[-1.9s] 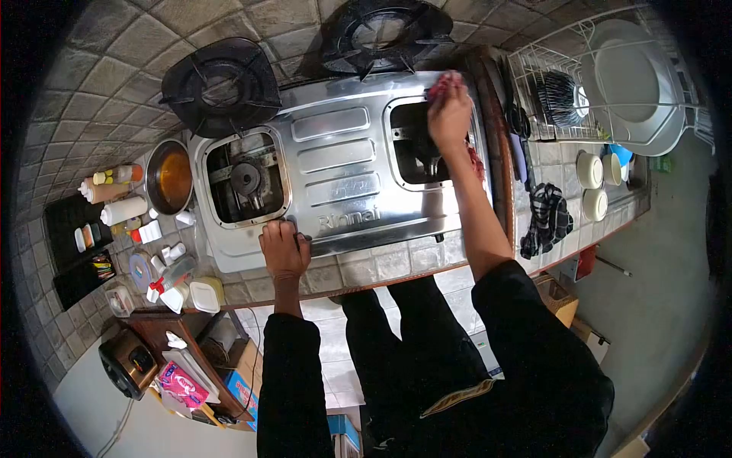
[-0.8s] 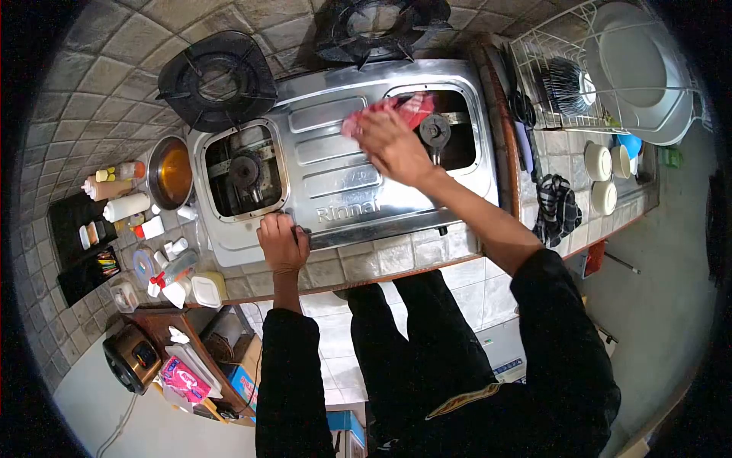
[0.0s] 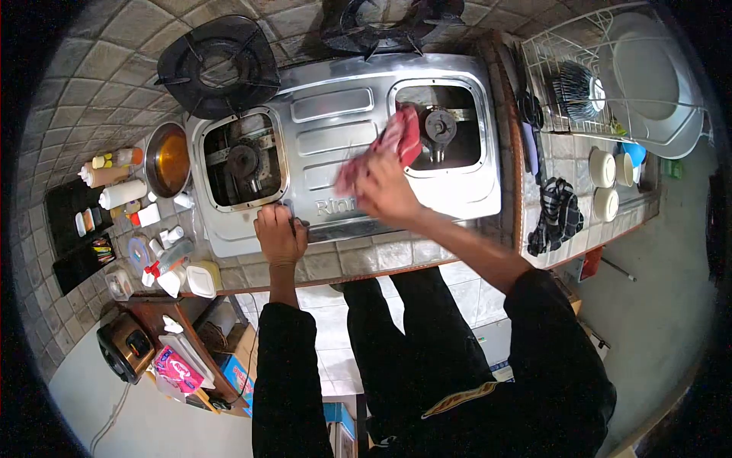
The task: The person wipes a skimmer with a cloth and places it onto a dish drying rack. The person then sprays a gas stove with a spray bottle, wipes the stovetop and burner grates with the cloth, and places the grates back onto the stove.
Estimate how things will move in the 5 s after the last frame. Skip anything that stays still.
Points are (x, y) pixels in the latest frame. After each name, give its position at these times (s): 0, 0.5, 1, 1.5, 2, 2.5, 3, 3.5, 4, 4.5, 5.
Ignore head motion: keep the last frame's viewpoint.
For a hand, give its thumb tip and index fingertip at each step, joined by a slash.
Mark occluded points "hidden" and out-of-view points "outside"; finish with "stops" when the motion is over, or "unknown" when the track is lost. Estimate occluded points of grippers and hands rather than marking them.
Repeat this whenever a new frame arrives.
red checkered cloth: (387, 147) (369, 186) (333, 154) (299, 104) (310, 189) (284, 204) (281, 181) (452, 179) (332, 194) (328, 200) (437, 207)
right hand: (362, 201)/(359, 181) (385, 208)/(379, 191) (354, 168)/(342, 151) (319, 105)/(306, 90) (327, 194)/(314, 183) (308, 219)/(292, 207) (299, 203)/(286, 185) (452, 194)/(457, 183) (325, 216)/(334, 197) (342, 221)/(341, 204) (419, 226)/(434, 211)

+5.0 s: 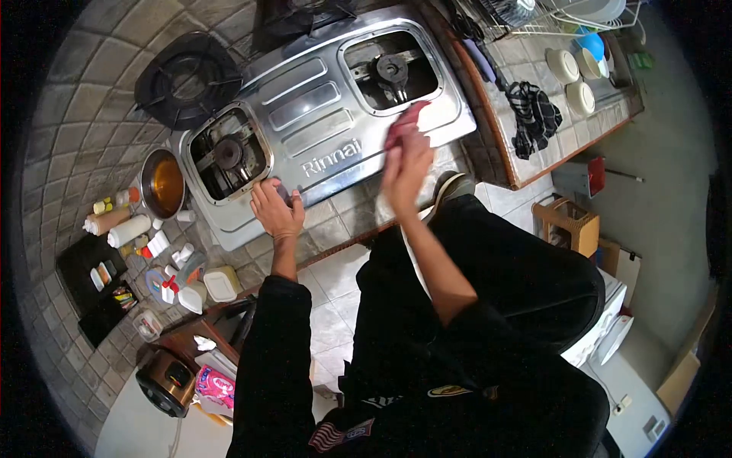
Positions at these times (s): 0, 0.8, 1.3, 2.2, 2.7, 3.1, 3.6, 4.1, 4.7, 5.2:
red checkered cloth: (405, 126) (354, 129) (303, 174) (240, 247) (210, 250) (227, 256) (250, 244) (236, 232) (256, 98) (273, 168)
left hand: (296, 191)/(278, 183) (306, 241)/(294, 238) (307, 227)/(291, 232) (312, 222)/(287, 229) (311, 226)/(289, 232) (309, 226)/(287, 232) stops
right hand: (395, 148)/(404, 131) (353, 153)/(359, 131) (336, 180)/(302, 170) (264, 238)/(244, 241) (219, 246)/(202, 249) (233, 246)/(221, 252) (270, 235)/(245, 237) (248, 222)/(226, 229) (267, 94)/(250, 86) (290, 160)/(276, 160)

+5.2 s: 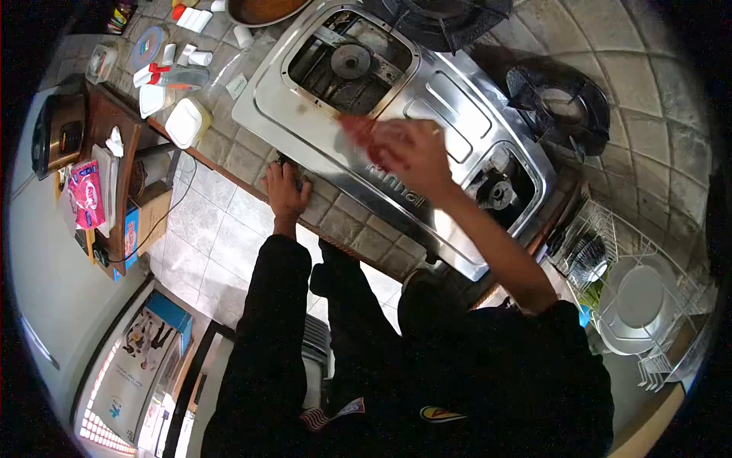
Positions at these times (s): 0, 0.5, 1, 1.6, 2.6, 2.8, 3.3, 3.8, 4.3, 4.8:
red checkered cloth: (368, 137) (363, 135) (367, 134) (406, 91) (412, 75) (383, 117) (298, 110) (362, 147) (267, 82) (370, 149)
right hand: (386, 154)/(380, 139) (384, 148)/(378, 128) (380, 151)/(371, 130) (410, 105)/(417, 82) (412, 95)/(422, 70) (387, 143)/(391, 113) (313, 121)/(304, 99) (375, 169)/(372, 141) (284, 91)/(278, 74) (385, 167)/(377, 140)

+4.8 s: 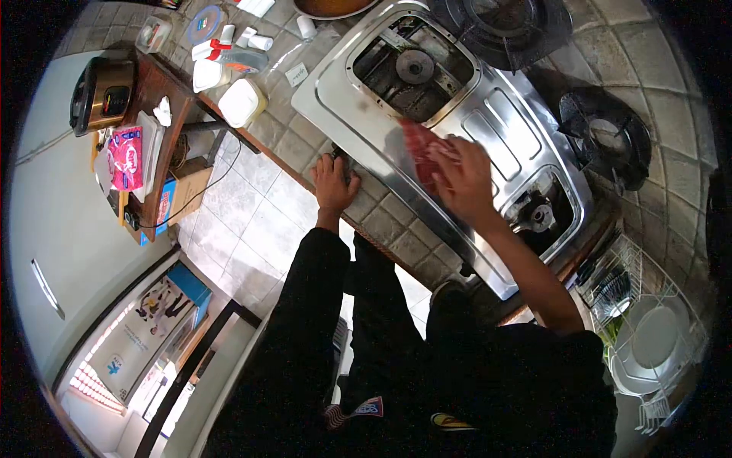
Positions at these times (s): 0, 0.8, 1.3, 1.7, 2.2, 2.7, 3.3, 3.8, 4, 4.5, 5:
red checkered cloth: (428, 155) (420, 188) (501, 248) (533, 242) (574, 203) (560, 170) (540, 144) (547, 150) (495, 154) (479, 160) (422, 188)
right hand: (439, 175)/(435, 147) (449, 223)/(453, 202) (513, 272)/(523, 254) (554, 257)/(564, 244) (591, 209)/(602, 216) (567, 184)/(582, 184) (548, 163)/(563, 151) (549, 165)/(574, 158) (500, 185)/(520, 164) (488, 183)/(511, 157) (431, 219)/(439, 192)

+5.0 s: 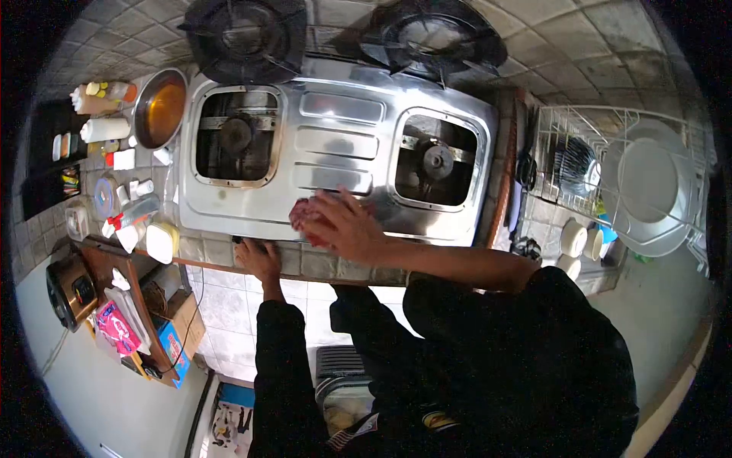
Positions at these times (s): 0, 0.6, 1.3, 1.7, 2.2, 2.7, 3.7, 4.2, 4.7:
red checkered cloth: (313, 218) (325, 159) (339, 162) stops
black burner grate: (432, 40) (432, 40) (432, 40) (454, 45) (458, 47) (445, 45) (459, 153) (448, 161) (433, 164)
left hand: (268, 239)/(244, 231) (268, 238)/(243, 231) (268, 239)/(245, 233) (255, 239)/(253, 240) (389, 69)/(383, 73) (383, 40)/(379, 48) (402, 155)/(406, 170) (403, 161)/(407, 173) (398, 167)/(404, 173)
right hand: (322, 244)/(304, 222) (331, 179)/(335, 136) (493, 79)/(485, 86) (484, 71)/(479, 74) (481, 69)/(478, 70) (481, 66)/(477, 68) (496, 166)/(490, 167) (486, 168)/(481, 170) (481, 163)/(476, 164)

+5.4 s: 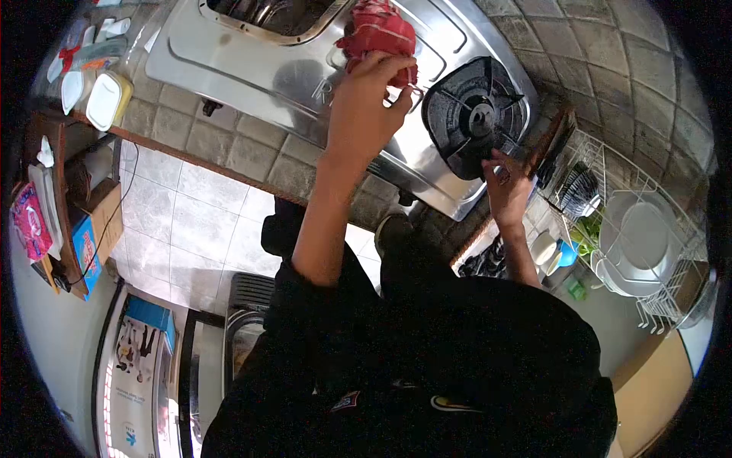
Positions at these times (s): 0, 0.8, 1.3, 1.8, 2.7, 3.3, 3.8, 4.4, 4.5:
red checkered cloth: (379, 39) (378, 40) (380, 39) (379, 42) (458, 47) (417, 190) (405, 229) (408, 222) (409, 222)
left hand: (407, 93)/(414, 64) (389, 84)/(401, 66) (388, 84)/(402, 66) (391, 87)/(403, 66) (477, 69)/(507, 55) (420, 220)/(446, 189) (415, 206)/(403, 189) (416, 197)/(415, 205) (409, 199)/(409, 206)
right hand: (488, 164)/(493, 157) (494, 166)/(496, 162) (498, 156)/(502, 157) (498, 161)/(505, 158) (424, 219)/(423, 213) (440, 212)/(420, 219) (404, 266)/(408, 253) (403, 265)/(405, 253) (402, 263)/(401, 250)

